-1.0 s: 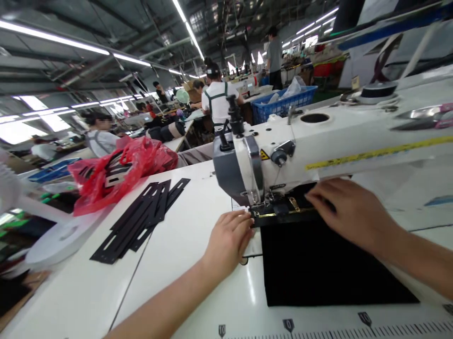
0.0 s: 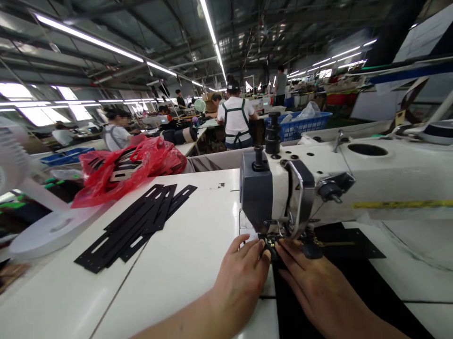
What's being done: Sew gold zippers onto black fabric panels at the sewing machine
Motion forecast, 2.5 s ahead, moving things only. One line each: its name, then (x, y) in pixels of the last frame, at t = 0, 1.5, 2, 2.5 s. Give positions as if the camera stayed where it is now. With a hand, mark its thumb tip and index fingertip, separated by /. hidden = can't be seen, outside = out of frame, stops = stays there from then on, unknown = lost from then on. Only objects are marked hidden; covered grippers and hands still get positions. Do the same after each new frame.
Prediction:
left hand: (269, 258)/(272, 255) (267, 249)/(269, 252) (268, 252)/(269, 253) (268, 254)/(269, 253)

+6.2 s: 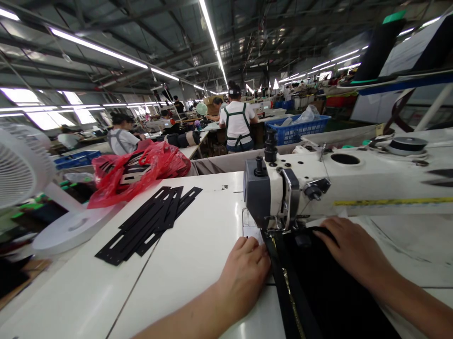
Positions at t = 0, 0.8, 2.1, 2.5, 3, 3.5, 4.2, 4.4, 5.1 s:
black fabric panel with gold zipper: (322, 287) (314, 284) (317, 281) (313, 272) (306, 260) (303, 254) (300, 252) (304, 249) (307, 253)
left hand: (271, 263)/(268, 268) (272, 266)/(280, 260) (277, 283)/(282, 274) (277, 270)/(279, 265) (274, 257)/(278, 253) (267, 257)/(274, 250) (268, 276)/(280, 257) (264, 264)/(274, 259) (275, 278)/(280, 272)
right hand: (320, 229)/(321, 231) (290, 264)/(275, 247) (295, 288)/(281, 261) (291, 272)/(277, 249) (286, 249)/(273, 238) (282, 238)/(277, 242) (286, 251)/(282, 241) (296, 274)/(282, 264) (305, 288)/(280, 273)

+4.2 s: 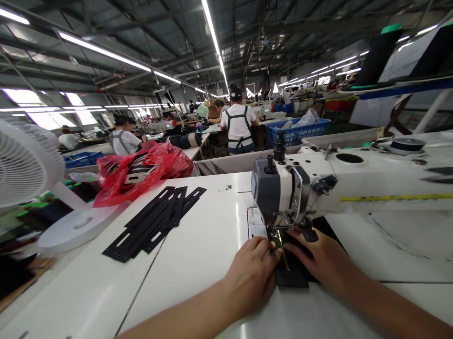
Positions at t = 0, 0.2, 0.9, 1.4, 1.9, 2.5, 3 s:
black fabric panel with gold zipper: (306, 250) (309, 246) (313, 250) (311, 242) (307, 240) (305, 233) (305, 234)
left hand: (275, 272)/(286, 254) (270, 261)/(280, 256) (282, 274)/(286, 269) (284, 255)/(280, 257) (275, 259)/(278, 256) (275, 242)/(274, 245) (274, 246)/(274, 247)
right hand: (292, 249)/(288, 240) (303, 269)/(289, 260) (312, 284)/(287, 270) (301, 262)/(280, 253) (300, 262)/(282, 252) (298, 241)/(280, 239) (292, 242)/(279, 240)

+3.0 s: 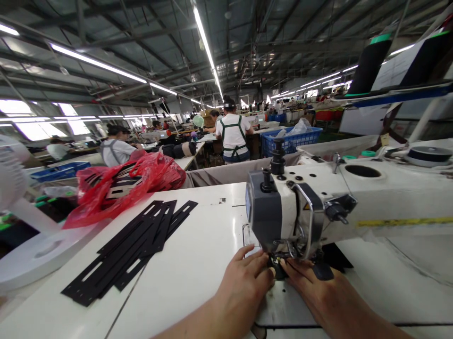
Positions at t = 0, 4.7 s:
black fabric panel with gold zipper: (310, 258) (353, 315)
left hand: (275, 275)/(275, 276) (276, 285)/(280, 274)
right hand: (297, 272)/(280, 267) (339, 227)/(335, 226)

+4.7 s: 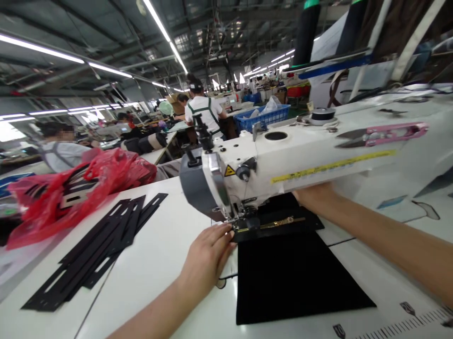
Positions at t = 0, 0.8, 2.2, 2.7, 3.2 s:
black fabric panel with gold zipper: (287, 250) (281, 236) (284, 228) (282, 226) (290, 240)
left hand: (233, 244)/(237, 235) (232, 243)/(237, 240) (233, 232)/(235, 237) (237, 232)/(235, 238) (224, 248)/(230, 232)
right hand: (282, 188)/(281, 188) (251, 237)/(239, 230) (251, 229)/(237, 230) (250, 230)/(238, 228) (255, 250)/(254, 222)

